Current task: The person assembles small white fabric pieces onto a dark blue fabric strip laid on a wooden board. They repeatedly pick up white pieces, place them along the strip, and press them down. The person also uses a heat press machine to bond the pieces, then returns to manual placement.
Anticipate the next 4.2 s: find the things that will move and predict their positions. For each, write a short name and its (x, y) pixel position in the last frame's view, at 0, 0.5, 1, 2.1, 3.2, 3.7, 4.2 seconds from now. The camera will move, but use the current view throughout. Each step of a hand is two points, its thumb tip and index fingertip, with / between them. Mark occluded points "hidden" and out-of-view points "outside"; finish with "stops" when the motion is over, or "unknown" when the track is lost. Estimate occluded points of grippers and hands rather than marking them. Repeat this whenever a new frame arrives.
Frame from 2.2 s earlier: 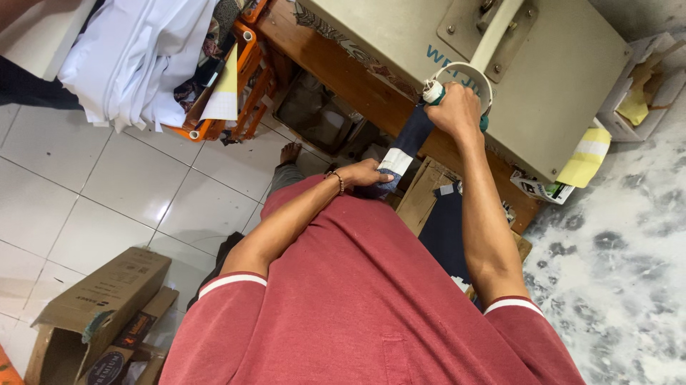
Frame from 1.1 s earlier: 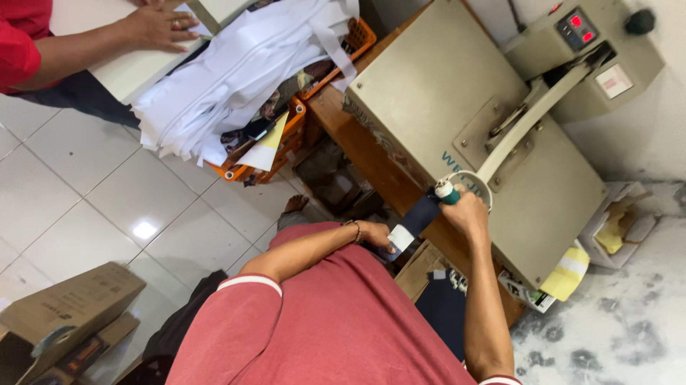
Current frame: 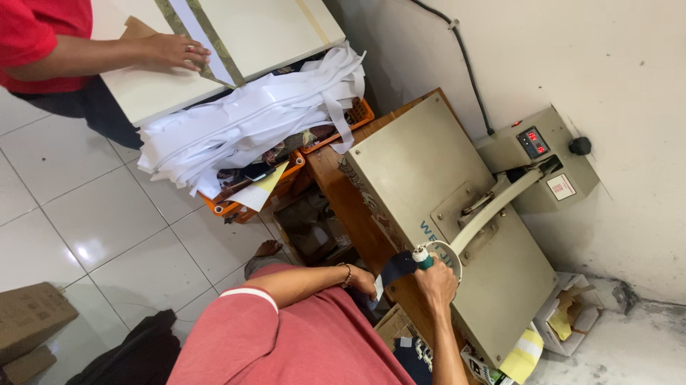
left hand: (374, 301)/(370, 294) (378, 281)/(372, 267) (421, 267)/(407, 277) (437, 257)/(429, 264) (443, 255)/(440, 256) (436, 256)/(432, 265) (432, 254)/(430, 262)
right hand: (424, 270)/(428, 261) (422, 268)/(427, 258) (424, 266)/(431, 260) (436, 261)/(434, 269) (433, 264)/(430, 267) (431, 268)/(434, 269) (435, 263)/(437, 260)

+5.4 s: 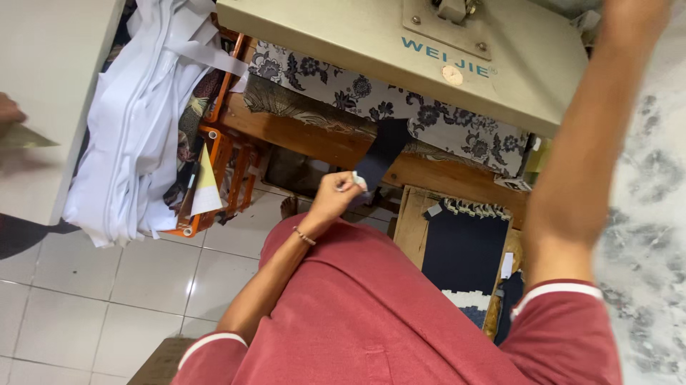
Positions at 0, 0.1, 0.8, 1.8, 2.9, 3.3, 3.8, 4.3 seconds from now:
navy fabric strip with white band and patterned tip: (382, 152) (363, 160) (236, 114) (242, 115) (346, 237) (370, 267) (415, 320) (405, 308)
floral press cover cloth: (391, 107) (391, 107) (400, 113) (394, 123) (370, 82) stops
left hand: (361, 184)/(339, 191) (331, 181)/(311, 191) (237, 76)/(229, 70) (250, 77)/(242, 78) (360, 216)/(358, 218) (390, 241)/(384, 267) (425, 240)/(419, 244) (418, 237)/(411, 233)

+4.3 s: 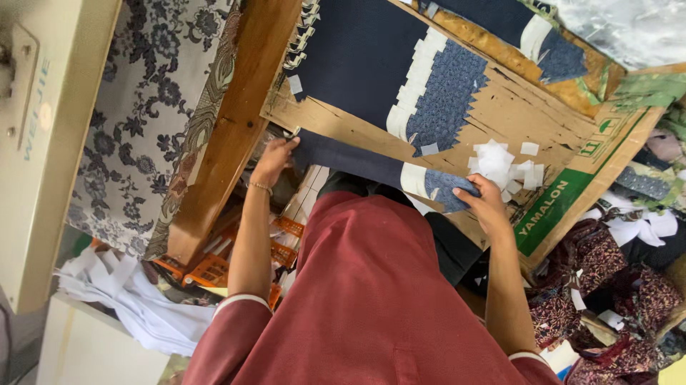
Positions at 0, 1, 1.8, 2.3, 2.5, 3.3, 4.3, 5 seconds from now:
navy fabric strip with white band and patterned tip: (381, 171) (363, 107) stops
small white fabric square: hidden hidden hidden (370, 111) (373, 123) (429, 154) (431, 153) (428, 148)
small white fabric square: hidden hidden (306, 88) (355, 105) (355, 116) (348, 157) (351, 175) (340, 153)
left hand: (297, 139)/(291, 148) (291, 78)/(289, 81) (306, 72)/(320, 74) (371, 110)/(377, 86) (374, 124)/(376, 105) (355, 152)/(363, 148) (361, 168)/(360, 161) (349, 147)/(354, 151)
right hand: (456, 191)/(459, 185) (434, 143)/(441, 139) (402, 129)/(408, 119) (374, 119)/(384, 111) (372, 133)/(379, 129) (435, 158)/(438, 156) (437, 153)/(440, 150) (354, 156)/(358, 148)

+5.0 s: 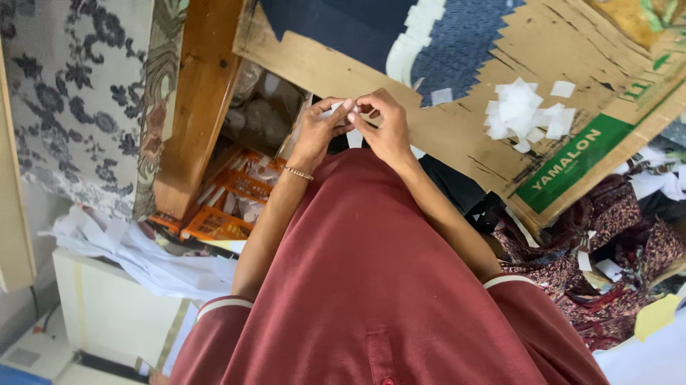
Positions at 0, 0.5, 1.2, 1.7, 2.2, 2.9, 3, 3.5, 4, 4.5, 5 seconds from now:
small white fabric square: (442, 96) (442, 96) hidden hidden hidden (428, 85) (444, 95) stops
small white fabric square: hidden (349, 47) (277, 16) stops
small white fabric square: (334, 110) (281, 106) (229, 102) (222, 93) (226, 55) (297, 50) (297, 51) (299, 52) hidden hidden hidden
left hand: (345, 103)/(352, 108) (278, 92)/(289, 85) (229, 93)/(235, 83) (223, 80)/(231, 75) (225, 44)/(237, 41) (307, 39)/(312, 47) (307, 45)/(309, 52) (303, 38)/(306, 50) (265, 43)/(263, 55) (285, 15)/(278, 34) outside
right hand: (351, 116)/(356, 106) (341, 40)/(340, 36) (264, 3)/outside (265, 0)/outside outside (425, 76)/(436, 64) (445, 91)/(457, 83) (454, 28)/(468, 12) outside outside outside

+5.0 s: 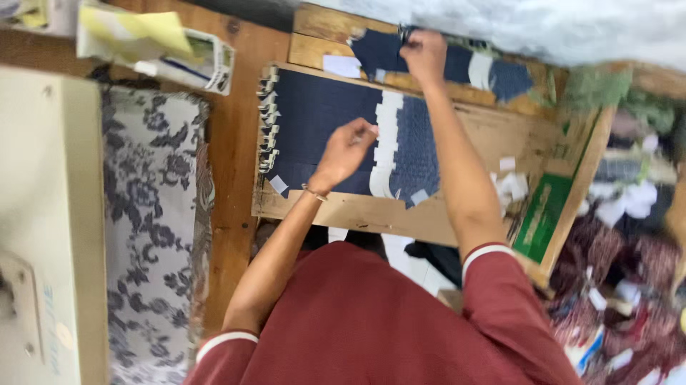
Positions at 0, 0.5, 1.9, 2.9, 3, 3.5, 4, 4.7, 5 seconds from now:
navy fabric strip with white band and patterned tip: (456, 62) (447, 61) (540, 91) (544, 174) (472, 179) (342, 224) (345, 192) (345, 185) (343, 186)
left hand: (375, 133)/(372, 140) (374, 156)/(369, 161) (519, 172)/(510, 115) (601, 163)/(563, 163) (447, 155)/(432, 162) (280, 224)/(278, 232) (272, 183)/(265, 195) (268, 182)/(259, 186) (279, 199)/(288, 197)
right hand: (406, 53)/(411, 49) (388, 56)/(391, 49) (559, 114)/(568, 103) (551, 257)/(551, 247) (527, 253)/(528, 245) (425, 233)/(423, 227) (424, 212)/(426, 208) (428, 206)/(436, 196) (431, 219)/(436, 209)

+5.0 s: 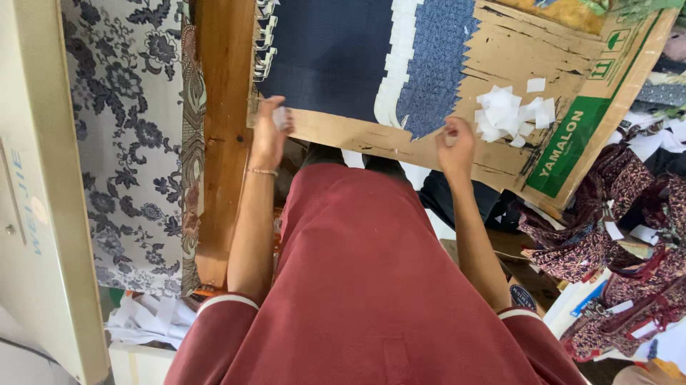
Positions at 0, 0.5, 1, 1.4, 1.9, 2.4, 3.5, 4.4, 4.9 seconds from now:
small white fabric square: hidden (405, 144) (453, 143) (429, 138) (424, 128) (424, 130) (421, 128) (410, 123) (420, 124)
small white fabric square: (281, 118) (399, 145) (436, 166) (388, 170) (357, 179) (351, 171) (268, 96) stops
left hand: (272, 100)/(282, 100) (407, 143)/(414, 122) (428, 164)/(443, 150) (387, 171)/(389, 160) (355, 180)/(354, 177) (348, 170)/(348, 170) (266, 98)/(266, 101) (269, 95)/(268, 102) (272, 96)/(265, 106)
right hand: (440, 132)/(446, 119) (413, 151)/(415, 142) (468, 148)/(470, 146) (438, 138)/(441, 137) (431, 128)/(434, 127) (430, 128)/(433, 127) (413, 124)/(422, 111) (404, 123)/(413, 111) (408, 126)/(415, 114)

